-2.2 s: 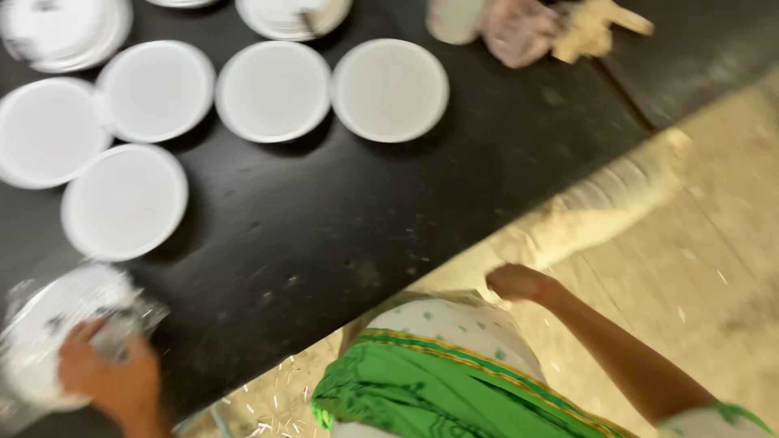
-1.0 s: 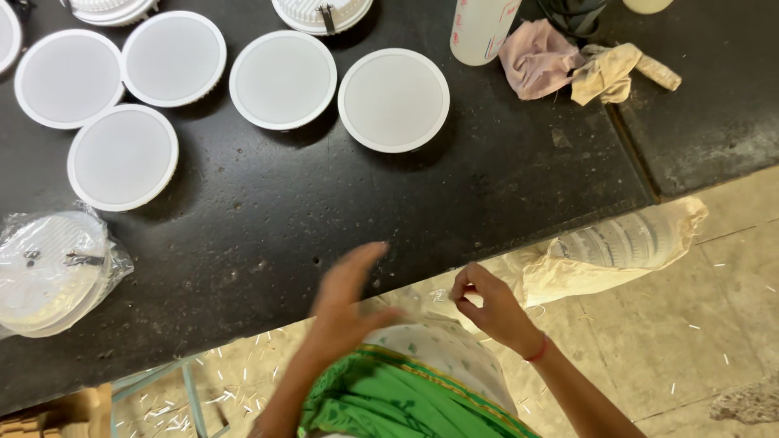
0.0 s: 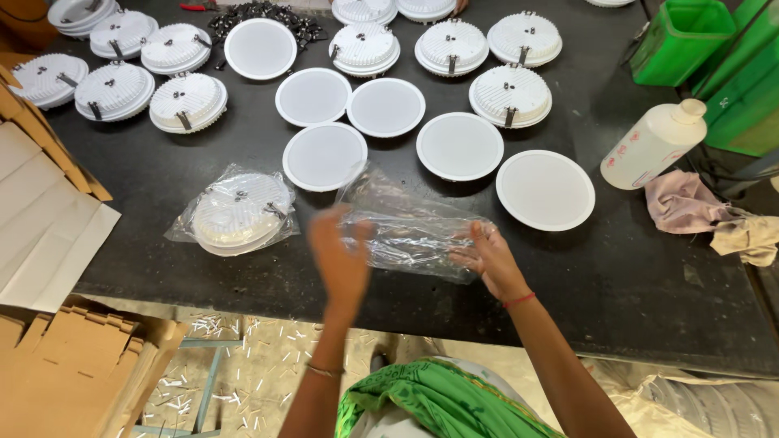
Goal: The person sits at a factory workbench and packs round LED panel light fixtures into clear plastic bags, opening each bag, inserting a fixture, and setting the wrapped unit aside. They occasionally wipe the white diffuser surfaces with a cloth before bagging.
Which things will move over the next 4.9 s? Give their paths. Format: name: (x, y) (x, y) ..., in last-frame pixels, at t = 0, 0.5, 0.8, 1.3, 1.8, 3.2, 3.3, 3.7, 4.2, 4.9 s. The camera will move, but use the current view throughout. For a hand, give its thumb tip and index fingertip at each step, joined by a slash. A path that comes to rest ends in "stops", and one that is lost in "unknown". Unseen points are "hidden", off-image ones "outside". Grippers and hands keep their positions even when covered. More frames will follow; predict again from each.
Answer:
clear plastic bag: (408, 234) (384, 246) (374, 240) (375, 251) (380, 260) (449, 270) (449, 273) (451, 264) (449, 253) (445, 276)
round white LED fixture: (544, 190) (544, 190) (544, 190) (564, 190) (494, 287) (441, 268) (442, 267) (441, 259) (446, 289) (448, 294)
left hand: (367, 224)/(348, 211) (424, 253)/(426, 237) (392, 250)/(398, 238) (407, 260)/(416, 238) (427, 305)/(452, 254) (440, 358)/(488, 330) (433, 346)/(446, 289) (456, 304)/(463, 296) (402, 238)/(412, 245) (429, 232)/(419, 224)
right hand: (475, 223)/(464, 225) (448, 245)/(448, 246) (496, 236)/(509, 223) (599, 205)/(601, 198) (547, 281)/(534, 277) (490, 281)/(485, 273) (491, 282)/(486, 273) (494, 284)/(498, 257) (484, 249)/(468, 241) (445, 243)/(446, 255)

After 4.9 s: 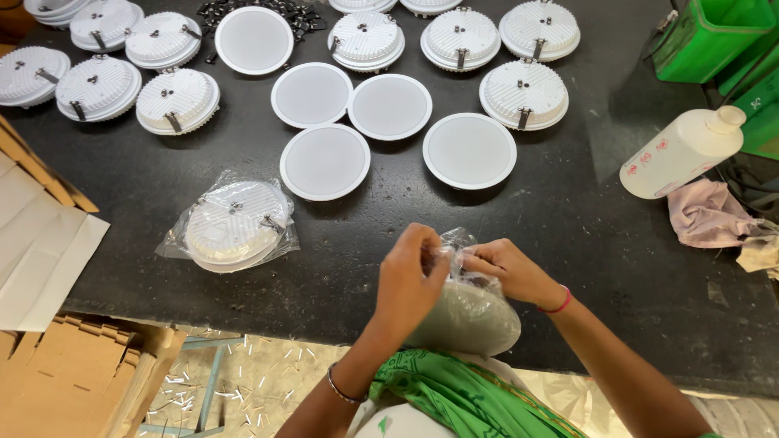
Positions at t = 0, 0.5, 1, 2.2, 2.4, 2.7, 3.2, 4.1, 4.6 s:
clear plastic bag: (463, 296) (477, 304) (458, 310) (358, 219) (361, 249) (325, 252) (342, 259) stops
round white LED fixture: (466, 316) (479, 324) (459, 319) (354, 216) (359, 246) (319, 251) (341, 257) stops
clear plastic bag: hidden hidden hidden hidden hidden hidden hidden (509, 292) (436, 257)
left hand: (447, 254)/(436, 244) (483, 279)/(463, 267) (448, 274)/(454, 267) (302, 212)/(315, 208) (315, 229)/(323, 233) (287, 256)/(276, 255) (340, 281)/(319, 255) (494, 269)/(485, 272) (408, 239)/(411, 245)
right hand: (462, 260)/(462, 271) (467, 259)/(462, 273) (466, 262)/(461, 275) (489, 264)/(471, 271) (500, 286)/(485, 294) (546, 416)/(549, 427) (530, 393)/(531, 391) (534, 311)/(566, 268) (477, 284)/(466, 265)

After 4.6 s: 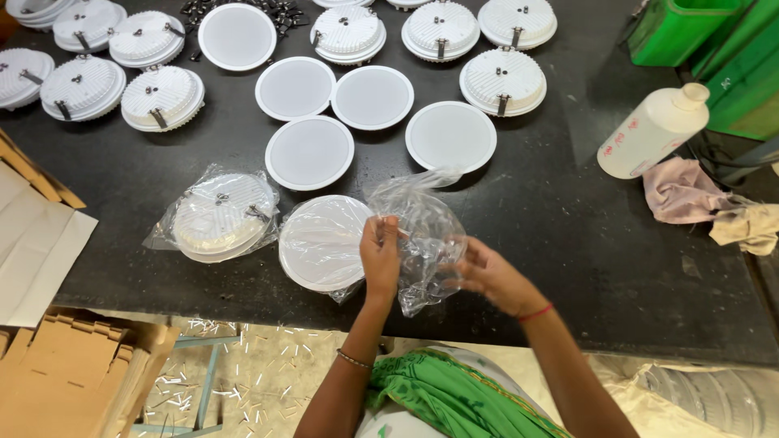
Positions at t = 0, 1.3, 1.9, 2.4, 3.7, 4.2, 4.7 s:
clear plastic bag: (420, 237) (490, 276) (452, 255) (477, 271) (448, 227) (427, 200) (491, 228)
round white LED fixture: (450, 137) (450, 137) (450, 137) (450, 137) (545, 288) (499, 256) (489, 238)
left hand: (392, 220)/(396, 227) (436, 240)/(406, 212) (376, 216)/(363, 199) (467, 256)/(451, 218) (486, 269)/(498, 232) (470, 260)/(479, 230) (515, 302)/(534, 268)
right hand: (460, 261)/(450, 244) (450, 243)/(469, 201) (486, 292)/(501, 240) (503, 208)/(494, 199) (601, 321)/(594, 308) (522, 300)/(520, 276) (515, 279)/(502, 270)

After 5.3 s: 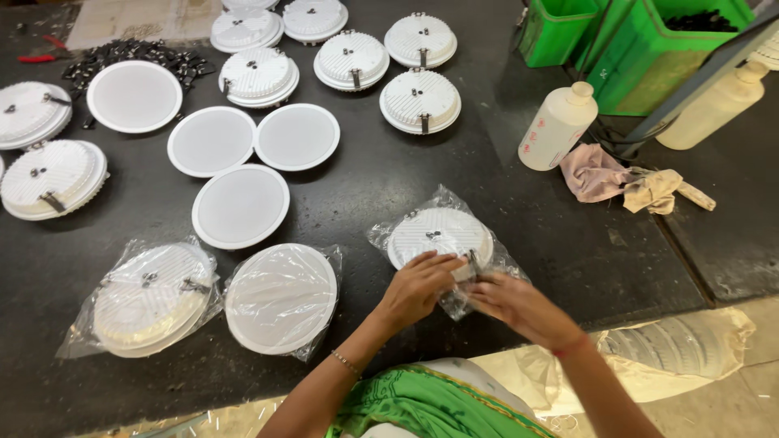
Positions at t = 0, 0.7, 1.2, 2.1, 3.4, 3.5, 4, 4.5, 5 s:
round white LED fixture: (280, 298) (280, 298) (280, 298) (280, 298) (381, 297) (414, 274) (488, 209) (455, 166) (455, 166)
clear plastic bag: (444, 249) (428, 296) (445, 310) (430, 311) (370, 254) (400, 233) (469, 179) (496, 164) (496, 164)
round white LED fixture: (439, 246) (432, 314) (445, 322) (431, 317) (366, 254) (397, 233) (467, 177) (497, 164) (497, 164)
left hand: (451, 285)/(454, 279) (401, 261)/(404, 263) (436, 276)/(425, 265) (404, 287)/(422, 275) (340, 259)/(322, 257) (372, 239)/(351, 235) (462, 184)/(407, 182) (442, 135)/(421, 152) (400, 128)/(391, 131)
right hand: (494, 288)/(474, 279) (442, 276)/(434, 270) (433, 261)/(431, 278) (436, 265)/(432, 279) (441, 224)/(444, 210) (508, 162)/(548, 128) (541, 128)/(589, 81) (589, 135)/(639, 99) (598, 276)/(611, 258)

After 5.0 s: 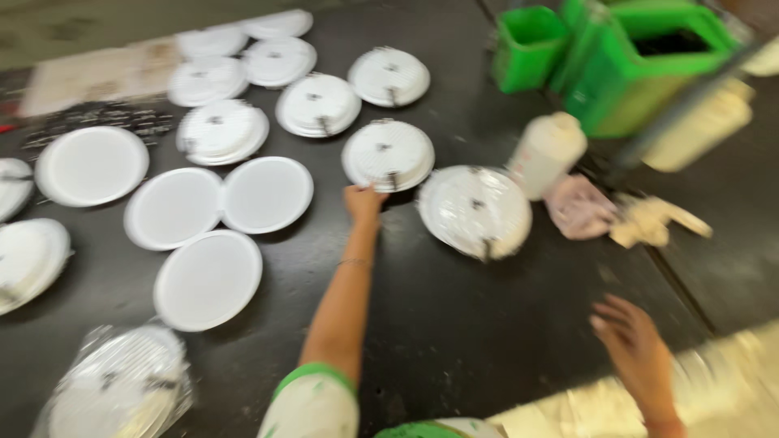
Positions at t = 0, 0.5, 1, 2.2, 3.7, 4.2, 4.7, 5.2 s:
round white LED fixture: (387, 155) (342, 272) (344, 369) (351, 366) (259, 359) stops
round white LED fixture: (399, 181) (384, 239) (361, 251) stops
pink cloth: (581, 207) (573, 201) (563, 214) (375, 328) (395, 269) (340, 243) (344, 268) (396, 271)
left hand: (374, 175)/(365, 178) (315, 312)/(315, 305) (317, 414)/(323, 395) (326, 406)/(306, 377) (346, 307)/(332, 291) (346, 288)/(332, 278) (332, 290)/(327, 278) (341, 290)/(327, 279)
right hand: (599, 325)/(611, 302) (559, 212)/(590, 185) (584, 210)/(582, 209) (351, 356)/(337, 325) (403, 275)/(376, 263) (338, 261)/(313, 244) (337, 298)/(317, 269) (387, 289)/(361, 278)

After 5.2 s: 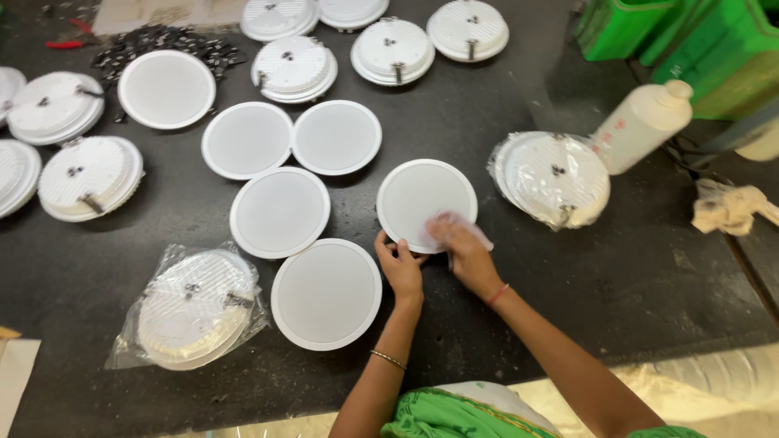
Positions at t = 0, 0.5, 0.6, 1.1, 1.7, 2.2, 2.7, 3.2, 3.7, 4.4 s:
round white LED fixture: (426, 206) (428, 174) stops
pink cloth: (458, 231) (563, 259) (627, 230) (659, 203) stops
clear plastic bag: hidden hidden hidden hidden hidden hidden (711, 394) (497, 313) (465, 322) (339, 405)
left hand: (403, 241)/(388, 230) (417, 239)/(394, 224) (427, 254)/(406, 235) (458, 323)/(450, 304) (479, 353)/(477, 339) (498, 351)/(497, 338) (646, 412)/(631, 349) (451, 304)/(429, 278) (397, 303)/(373, 290) outside
right hand: (454, 245)/(431, 230) (600, 271)/(603, 256) (672, 248)/(681, 241) (601, 422)/(584, 430) (555, 396)/(560, 401) (570, 405)/(562, 405) (734, 347)/(730, 340) (566, 333)/(543, 255) (512, 336)/(488, 282) (407, 303)/(382, 283)

